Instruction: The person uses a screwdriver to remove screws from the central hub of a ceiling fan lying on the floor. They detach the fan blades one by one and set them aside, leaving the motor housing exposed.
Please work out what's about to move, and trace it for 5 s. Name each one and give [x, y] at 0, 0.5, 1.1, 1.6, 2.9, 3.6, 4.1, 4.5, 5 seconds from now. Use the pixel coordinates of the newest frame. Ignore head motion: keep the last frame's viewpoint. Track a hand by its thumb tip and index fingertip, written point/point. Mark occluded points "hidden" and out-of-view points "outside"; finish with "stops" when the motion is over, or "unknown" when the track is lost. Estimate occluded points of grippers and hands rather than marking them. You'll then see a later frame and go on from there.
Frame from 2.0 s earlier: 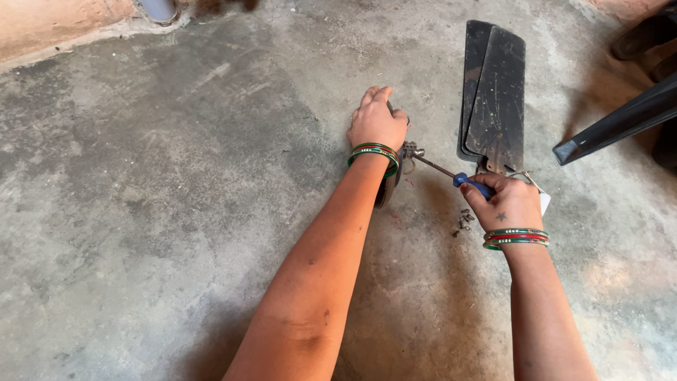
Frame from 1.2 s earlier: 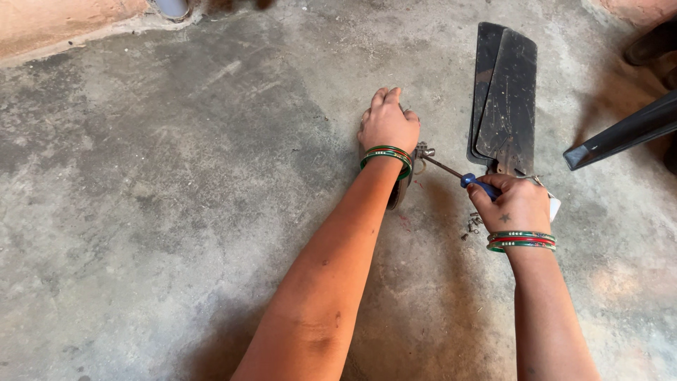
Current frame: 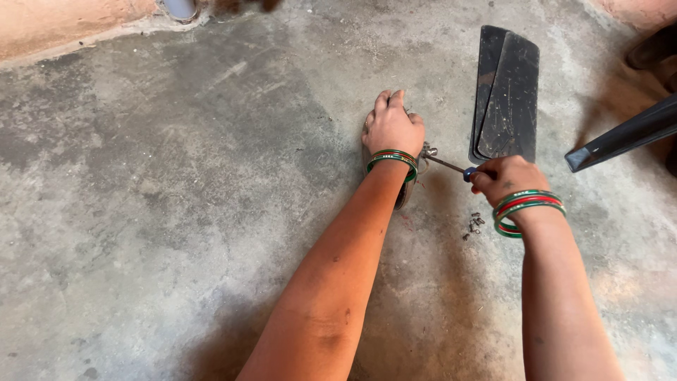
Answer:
blue-handled screwdriver: [467, 173] [470, 167] [461, 174] [438, 197] [450, 211] [443, 215] [441, 205] [443, 218] [472, 223]
left hand: [411, 118]/[399, 92] [411, 117]/[396, 91] [422, 120]/[402, 91] [409, 119]/[399, 91] [416, 123]/[409, 93] [427, 124]/[420, 95] [425, 123]/[419, 93] [436, 130]/[434, 98] [442, 136]/[443, 103]
right hand: [476, 175]/[476, 177] [500, 160]/[479, 169] [465, 172]/[465, 179] [443, 203]/[445, 201] [453, 228]/[457, 212] [441, 234]/[448, 214] [443, 218]/[450, 197] [445, 233]/[449, 212] [477, 239]/[481, 218]

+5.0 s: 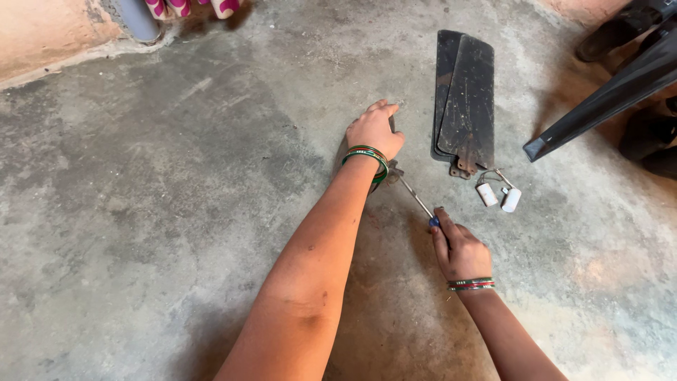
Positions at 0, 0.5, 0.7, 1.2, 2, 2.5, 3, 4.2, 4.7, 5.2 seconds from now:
blue-handled screwdriver: [429, 215] [411, 213] [405, 213] [413, 208] [416, 203] [412, 199] [410, 198] [400, 193] stops
dark round fan motor housing: [373, 157] [368, 155] [365, 155] [369, 157] [366, 158] [365, 160] [364, 159] [346, 159] stops
left hand: [396, 136]/[394, 106] [390, 132]/[387, 103] [386, 131]/[380, 103] [392, 132]/[382, 102] [389, 129]/[378, 102] [380, 127]/[366, 100] [379, 128]/[365, 101] [364, 151]/[368, 140] [370, 147]/[372, 138] [364, 160]/[362, 144]
right hand: [435, 230]/[438, 210] [416, 228]/[418, 210] [409, 227]/[411, 207] [418, 220]/[420, 204] [417, 215]/[421, 197] [414, 212]/[417, 193] [413, 209]/[415, 192] [405, 195]/[401, 213] [398, 197]/[397, 214] [405, 195]/[404, 210]

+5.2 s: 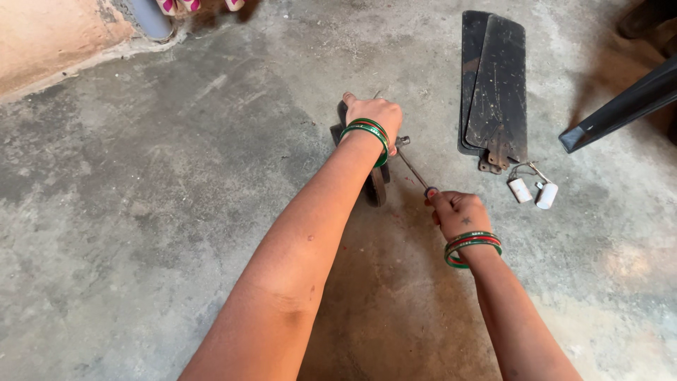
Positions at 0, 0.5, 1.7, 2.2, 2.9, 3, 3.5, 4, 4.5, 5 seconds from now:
left hand: [388, 152]/[386, 135] [394, 141]/[394, 126] [386, 132]/[385, 120] [388, 139]/[386, 120] [387, 136]/[384, 121] [389, 134]/[384, 122] [389, 132]/[383, 125] stops

